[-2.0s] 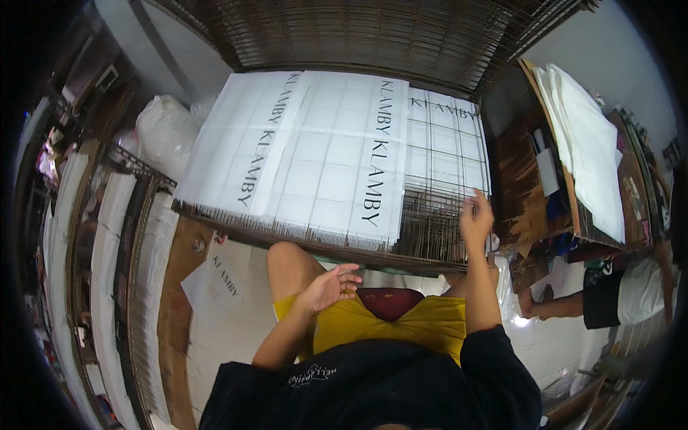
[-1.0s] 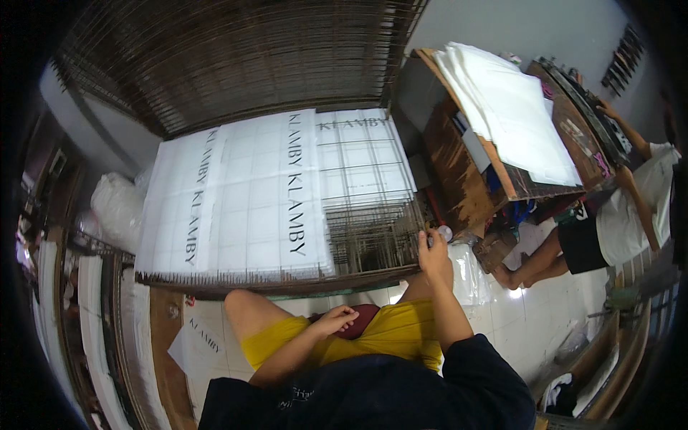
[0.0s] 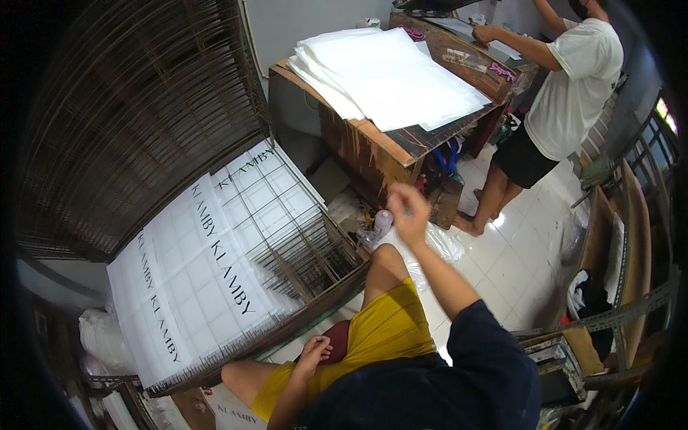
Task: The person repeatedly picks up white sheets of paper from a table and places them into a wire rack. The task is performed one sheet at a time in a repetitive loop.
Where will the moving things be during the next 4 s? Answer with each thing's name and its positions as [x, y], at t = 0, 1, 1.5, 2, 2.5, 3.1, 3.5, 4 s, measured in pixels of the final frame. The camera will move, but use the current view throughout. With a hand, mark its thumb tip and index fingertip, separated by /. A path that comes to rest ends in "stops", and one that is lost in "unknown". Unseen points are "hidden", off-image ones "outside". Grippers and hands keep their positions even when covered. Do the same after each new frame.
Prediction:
white KLAMBY printed sheet: hidden [397, 89] [404, 133] [324, 167] [230, 158] [261, 189] stops
left hand: [327, 339]/[328, 340] [361, 277]/[359, 273] [371, 177]/[377, 184] [210, 172]/[230, 167] [150, 149]/[159, 144] [244, 239]/[243, 240] [249, 244]/[244, 241] [248, 241]/[239, 238]
right hand: [394, 197]/[396, 187] [463, 118]/[453, 117] [468, 184]/[453, 180] [489, 145]/[463, 128] [274, 77]/[271, 79] [319, 189]/[319, 192] [323, 191]/[324, 187] [323, 184]/[324, 182]

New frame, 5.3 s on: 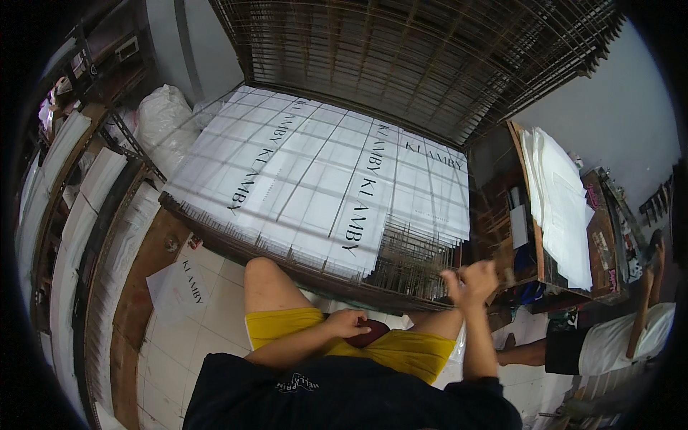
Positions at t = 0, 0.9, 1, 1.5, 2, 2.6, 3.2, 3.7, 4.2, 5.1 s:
white KLAMBY printed sheet: hidden hidden hidden hidden hidden hidden hidden [581, 229] [561, 227] [404, 256]
hinged wire rack shelf: [323, 188] [338, 190] stops
left hand: [369, 331]/[363, 321] [367, 333]/[361, 322] [367, 333]/[361, 322] [364, 333]/[358, 322] [362, 332]/[357, 322] [361, 331]/[356, 320] [358, 329]/[352, 319] [359, 329]/[355, 320] [479, 301]/[476, 292] [330, 169]/[356, 178]
right hand: [443, 270]/[462, 272] [539, 273]/[548, 270] [538, 274]/[547, 270] [535, 274]/[545, 271] [532, 274]/[544, 271] [531, 274]/[542, 271] [558, 277]/[556, 273] [606, 276]/[589, 268] [555, 277]/[553, 275] [483, 243]/[465, 231]

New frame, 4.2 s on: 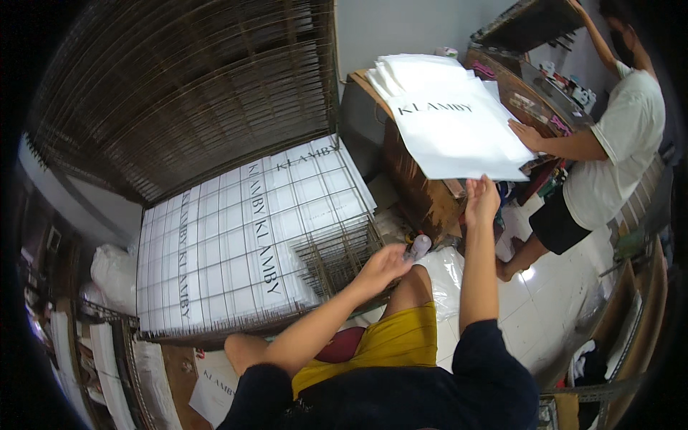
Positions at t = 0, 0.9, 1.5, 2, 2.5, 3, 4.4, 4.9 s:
white KLAMBY printed sheet: [451, 127] [289, 277] [162, 271] [140, 237] [178, 221] [180, 220] [166, 224] [166, 224]
left hand: [406, 262]/[405, 253] [171, 266]/[192, 257] [267, 390]/[239, 372] [333, 330]/[329, 321] [331, 341]/[331, 334] [327, 342]/[330, 334] [337, 346]/[332, 341] [336, 340]/[326, 339]
right hand: [487, 176]/[483, 175] [357, 214]/[340, 214] [96, 267]/[87, 274] [152, 204]/[150, 196] [199, 205]/[200, 194] [203, 204]/[203, 193] [348, 205]/[342, 187] [444, 184]/[459, 176]

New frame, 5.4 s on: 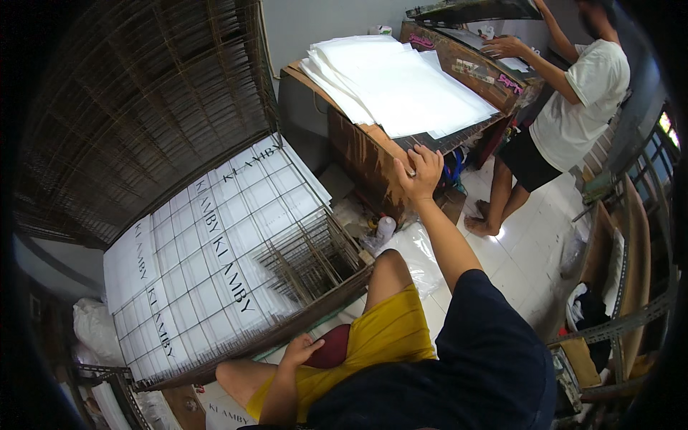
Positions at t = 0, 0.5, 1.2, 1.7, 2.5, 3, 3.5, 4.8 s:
white KLAMBY printed sheet: hidden hidden [405, 93] [399, 142] [236, 314] [148, 311] [172, 219] [181, 218]
left hand: [323, 342]/[312, 346] [322, 344]/[309, 347] [334, 345]/[323, 344] [355, 174]/[358, 174] [173, 351]/[182, 335] [217, 404]/[227, 392] stops
right hand: [398, 162]/[411, 153] [435, 142]/[431, 134] [454, 108]/[451, 108] [412, 187]/[409, 177] [297, 226]/[271, 212] [117, 232]/[101, 241] [236, 183]/[230, 173] [235, 188]/[232, 177]

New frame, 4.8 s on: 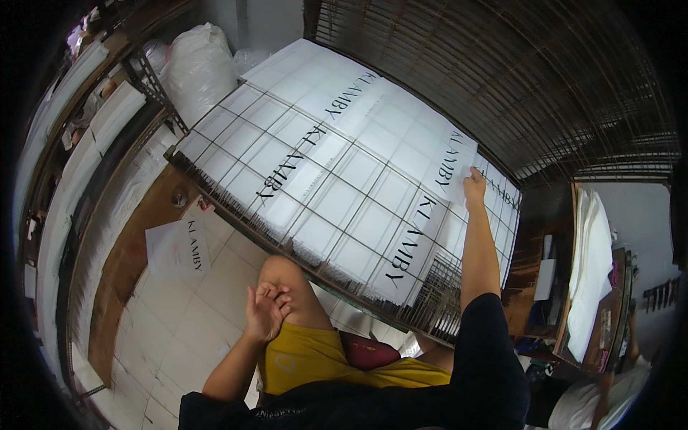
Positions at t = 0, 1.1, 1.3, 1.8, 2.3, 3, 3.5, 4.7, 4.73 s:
white KLAMBY printed sheet: hidden hidden hidden hidden hidden [586, 309] [567, 347] [148, 258] [134, 257]
left hand: [248, 284]/[273, 290] [256, 280]/[277, 285] [261, 282]/[278, 285] [258, 276]/[271, 279] [346, 325]/[341, 323] [378, 345]/[376, 341] [548, 342]/[540, 337] unknown
right hand: [466, 180]/[471, 169] [558, 332]/[562, 331] [558, 335]/[562, 334] [552, 331]/[558, 332] [569, 342]/[570, 336] [585, 357]/[584, 350] [550, 372]/[551, 361] [296, 236]/[290, 205] [284, 236]/[276, 204]

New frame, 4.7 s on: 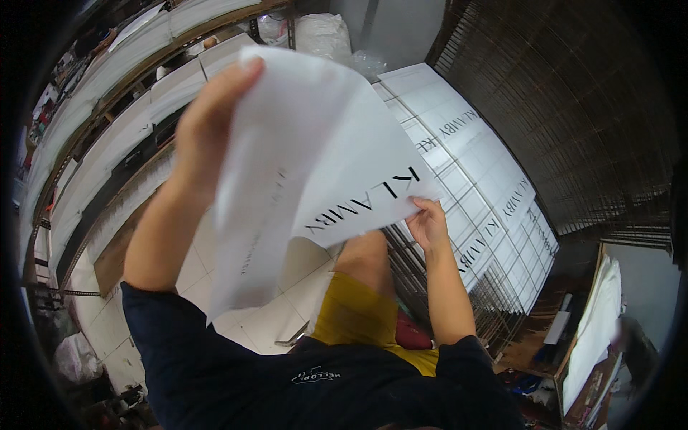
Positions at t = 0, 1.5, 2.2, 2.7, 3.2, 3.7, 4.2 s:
white KLAMBY printed sheet: [317, 161] [355, 93] [375, 136] [376, 134] [376, 134] [375, 131] [381, 135]
left hand: [256, 63]/[270, 71] [357, 309]/[350, 293] [349, 311]/[345, 294] [350, 310]/[344, 293] [350, 310]/[345, 293] [350, 309]/[345, 293] [343, 307]/[338, 293]
right hand: [413, 201]/[410, 178] [413, 117]/[426, 102] [432, 165]/[446, 157] [431, 168]/[446, 159] [430, 164]/[444, 157] [429, 164]/[442, 155] [478, 221]/[483, 215]

